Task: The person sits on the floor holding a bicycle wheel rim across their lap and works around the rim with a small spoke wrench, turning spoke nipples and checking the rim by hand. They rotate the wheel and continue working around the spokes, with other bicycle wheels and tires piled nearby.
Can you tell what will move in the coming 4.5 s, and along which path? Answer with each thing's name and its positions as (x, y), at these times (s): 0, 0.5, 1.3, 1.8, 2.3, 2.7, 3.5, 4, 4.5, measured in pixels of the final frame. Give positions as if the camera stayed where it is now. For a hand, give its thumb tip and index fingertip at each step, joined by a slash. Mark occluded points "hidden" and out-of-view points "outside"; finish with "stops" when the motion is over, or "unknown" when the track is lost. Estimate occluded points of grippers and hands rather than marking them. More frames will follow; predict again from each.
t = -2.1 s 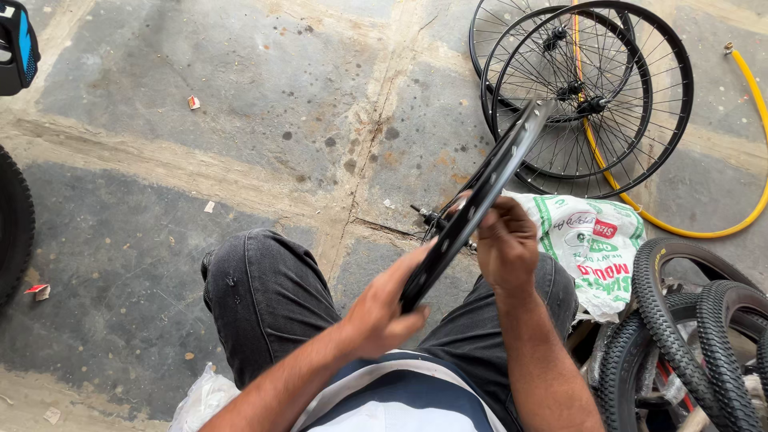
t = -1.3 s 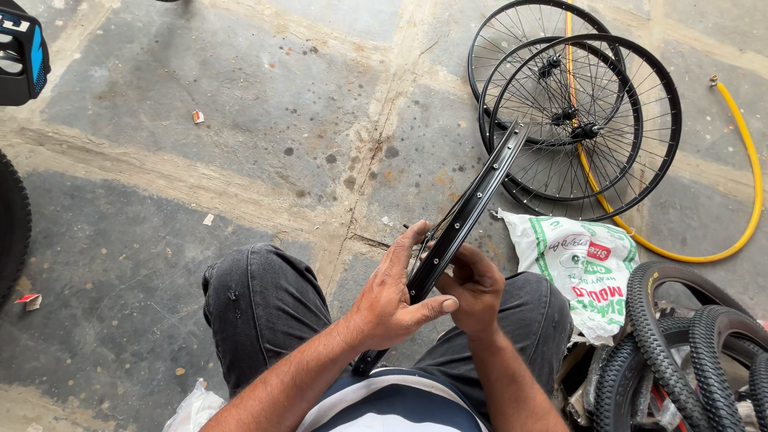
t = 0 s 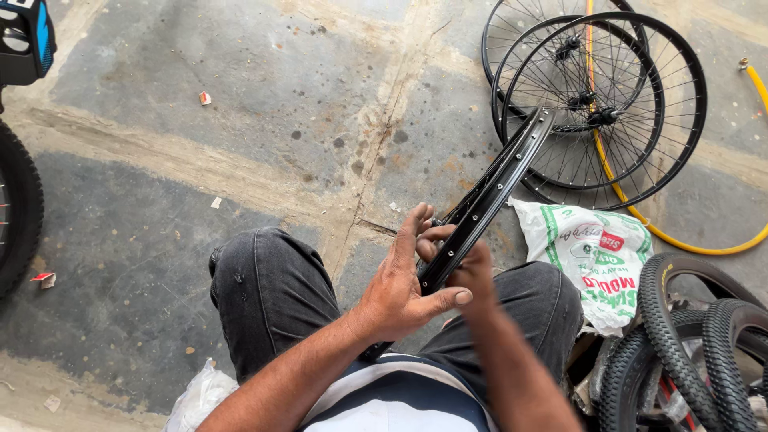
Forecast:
black spoked bicycle wheel: (462, 230) (462, 228) (466, 228) (473, 233) (469, 231) (469, 232) (467, 229) (474, 228) (447, 226)
small metal spoke wrench: hidden hidden (476, 266) (459, 251) hidden hidden hidden (472, 269) (459, 242)
left hand: (464, 300)/(416, 206) (466, 302)/(423, 206) (468, 303)/(430, 210) (478, 312)/(440, 213) (474, 307)/(434, 211) (472, 308)/(432, 211) (474, 305)/(434, 206) (455, 323)/(433, 230) (454, 275)/(446, 198)
right hand: (425, 252)/(426, 236) (456, 278)/(460, 237) (447, 255)/(465, 240) (482, 275)/(470, 249) (451, 267)/(476, 246) (475, 252)/(455, 237) (443, 267)/(467, 250) (454, 272)/(467, 262) (446, 252)/(458, 236)

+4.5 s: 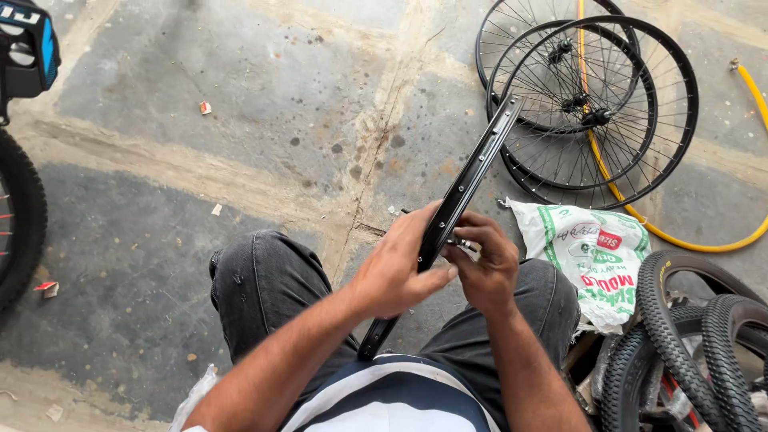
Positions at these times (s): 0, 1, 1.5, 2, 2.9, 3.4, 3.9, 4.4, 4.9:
black spoked bicycle wheel: (444, 226) (452, 222) (459, 226) (468, 226) (459, 226) (459, 221) (445, 227) (448, 230) (458, 231)
small metal spoke wrench: (456, 241) (464, 244) hidden hidden hidden hidden hidden hidden (470, 256)
left hand: (452, 273)/(442, 198) (457, 290)/(408, 206) (462, 296)/(412, 207) (469, 301)/(424, 210) (460, 302)/(421, 209) (422, 331)/(422, 264) (440, 284)/(420, 201) (455, 292)/(415, 208) (463, 297)/(417, 208)
right hand: (443, 252)/(455, 236) (435, 246)/(440, 218) (457, 257)/(449, 226) (479, 256)/(480, 236) (451, 263)/(435, 232) (471, 224)/(453, 220) (450, 246)/(445, 232) (427, 250)/(438, 228) (437, 244)/(457, 234)

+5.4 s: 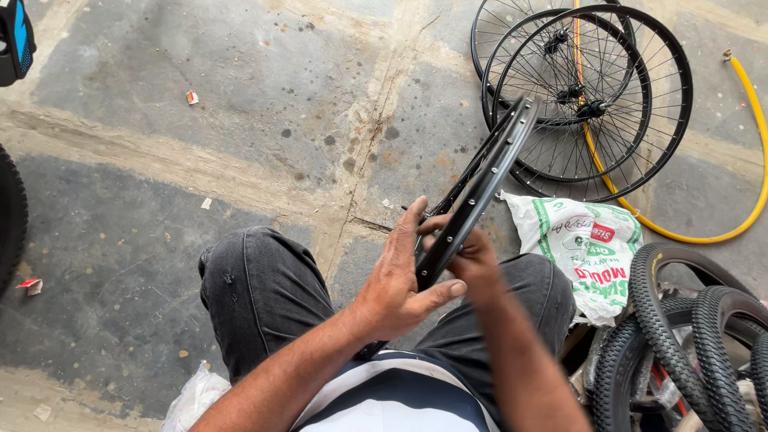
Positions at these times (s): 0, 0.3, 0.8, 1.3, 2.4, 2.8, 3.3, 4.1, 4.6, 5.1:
left hand: (462, 292)/(414, 201) (462, 291)/(416, 201) (464, 295)/(421, 208) (461, 292)/(415, 204) (444, 280)/(419, 199) (462, 287)/(423, 200) (465, 289)/(426, 202) (465, 293)/(426, 204) (459, 290)/(423, 201) (417, 325)/(423, 262)
right hand: (431, 241)/(428, 226) (436, 235)/(454, 225) (438, 250)/(453, 230) (443, 254)/(444, 224) (457, 242)/(448, 215) (456, 256)/(466, 237) (459, 250)/(449, 222) (451, 245)/(468, 223) (440, 248)/(428, 222) (473, 208)/(463, 202)

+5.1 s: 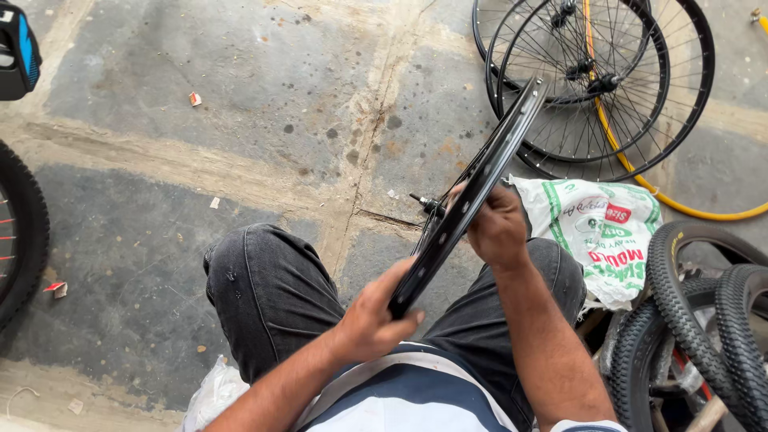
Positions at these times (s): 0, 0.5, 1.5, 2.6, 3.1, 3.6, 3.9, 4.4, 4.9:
black spoked bicycle wheel: (464, 204) (452, 214) (459, 213) (456, 213) (441, 213) (440, 209) (451, 208) stops
small metal spoke wrench: hidden hidden hidden (472, 233) (483, 201) (446, 224) (452, 226) (461, 228) (470, 231)
left hand: (422, 315)/(426, 251) (438, 276)/(424, 191) (460, 283)/(415, 196) (458, 285)/(412, 197) (416, 285)/(418, 231) (437, 270)/(404, 184) (451, 281)/(413, 189) (457, 276)/(416, 190) (457, 282)/(413, 194)
right hand: (478, 194)/(467, 188) (462, 232)/(463, 215) (453, 243)/(453, 206) (438, 229)/(459, 212) (484, 218)/(485, 204) (454, 229)/(441, 207) (471, 229)/(443, 204) (426, 227)/(420, 204) (438, 227)/(457, 206)

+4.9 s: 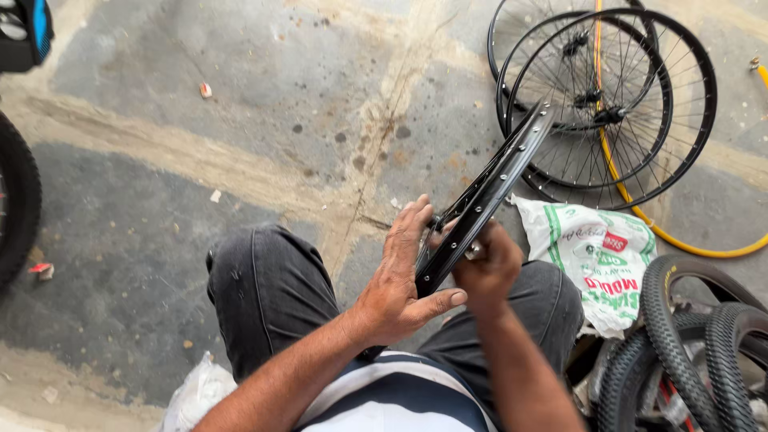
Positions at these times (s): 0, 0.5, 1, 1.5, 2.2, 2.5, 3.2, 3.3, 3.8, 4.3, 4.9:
black spoked bicycle wheel: (463, 226) (465, 227) (473, 231) (471, 219) (455, 227) (457, 233) (448, 230) (452, 228) (454, 216) (453, 217) (458, 242)
small metal spoke wrench: (474, 250) hidden hidden hidden hidden (468, 259) hidden hidden hidden hidden (492, 262)
left hand: (461, 301)/(423, 208) (461, 302)/(427, 210) (466, 312)/(433, 216) (419, 327)/(430, 258) (456, 293)/(415, 193) (467, 296)/(422, 191) (461, 283)/(412, 186) (460, 281)/(414, 186) (453, 271)/(416, 184) (444, 269)/(418, 190) (445, 233)/(470, 236)
right hand: (442, 243)/(463, 224) (457, 260)/(470, 228) (475, 271)/(449, 239) (487, 224)/(476, 214) (448, 255)/(443, 219) (440, 245)/(457, 240) (440, 245)/(442, 220) (460, 238)/(454, 218) (452, 234)/(455, 221) (440, 237)/(433, 209) (451, 254)/(463, 237)

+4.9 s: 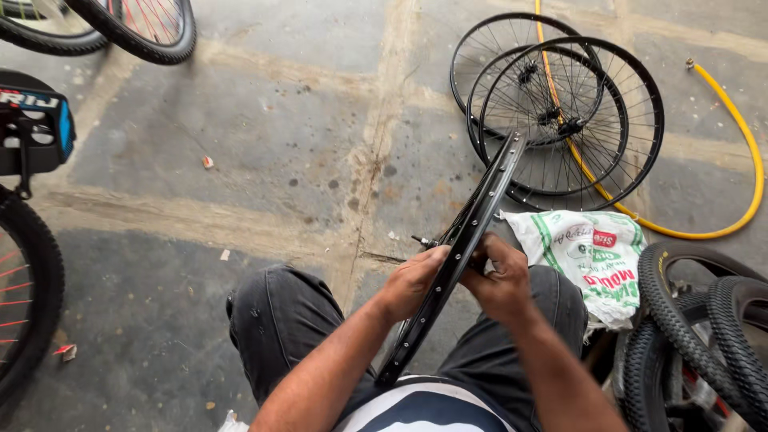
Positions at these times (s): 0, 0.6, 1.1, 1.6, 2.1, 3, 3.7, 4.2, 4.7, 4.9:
black spoked bicycle wheel: (455, 256) (458, 257) (459, 256) (464, 258) (463, 255) (466, 259) (444, 245) stops
small metal spoke wrench: (488, 268) (482, 272) (476, 275) (486, 276) (492, 281) (491, 284) (466, 261) (456, 256) hidden hidden
left hand: (442, 251)/(466, 250) (439, 262)/(461, 253) (439, 267)/(461, 262) (447, 263)/(466, 255) (452, 260)/(478, 266) (445, 266)/(464, 260) (434, 298)/(435, 224) (431, 300)/(412, 222) (465, 300)/(417, 223) (462, 299)/(412, 223)
right hand: (450, 267)/(457, 249) (442, 265)/(454, 249) (439, 263)/(455, 251) (453, 262)/(469, 259) (463, 290)/(460, 251) (455, 276)/(459, 253) (457, 265)/(461, 247) (428, 266)/(442, 241) (427, 248)/(439, 229) (446, 269)/(433, 239)

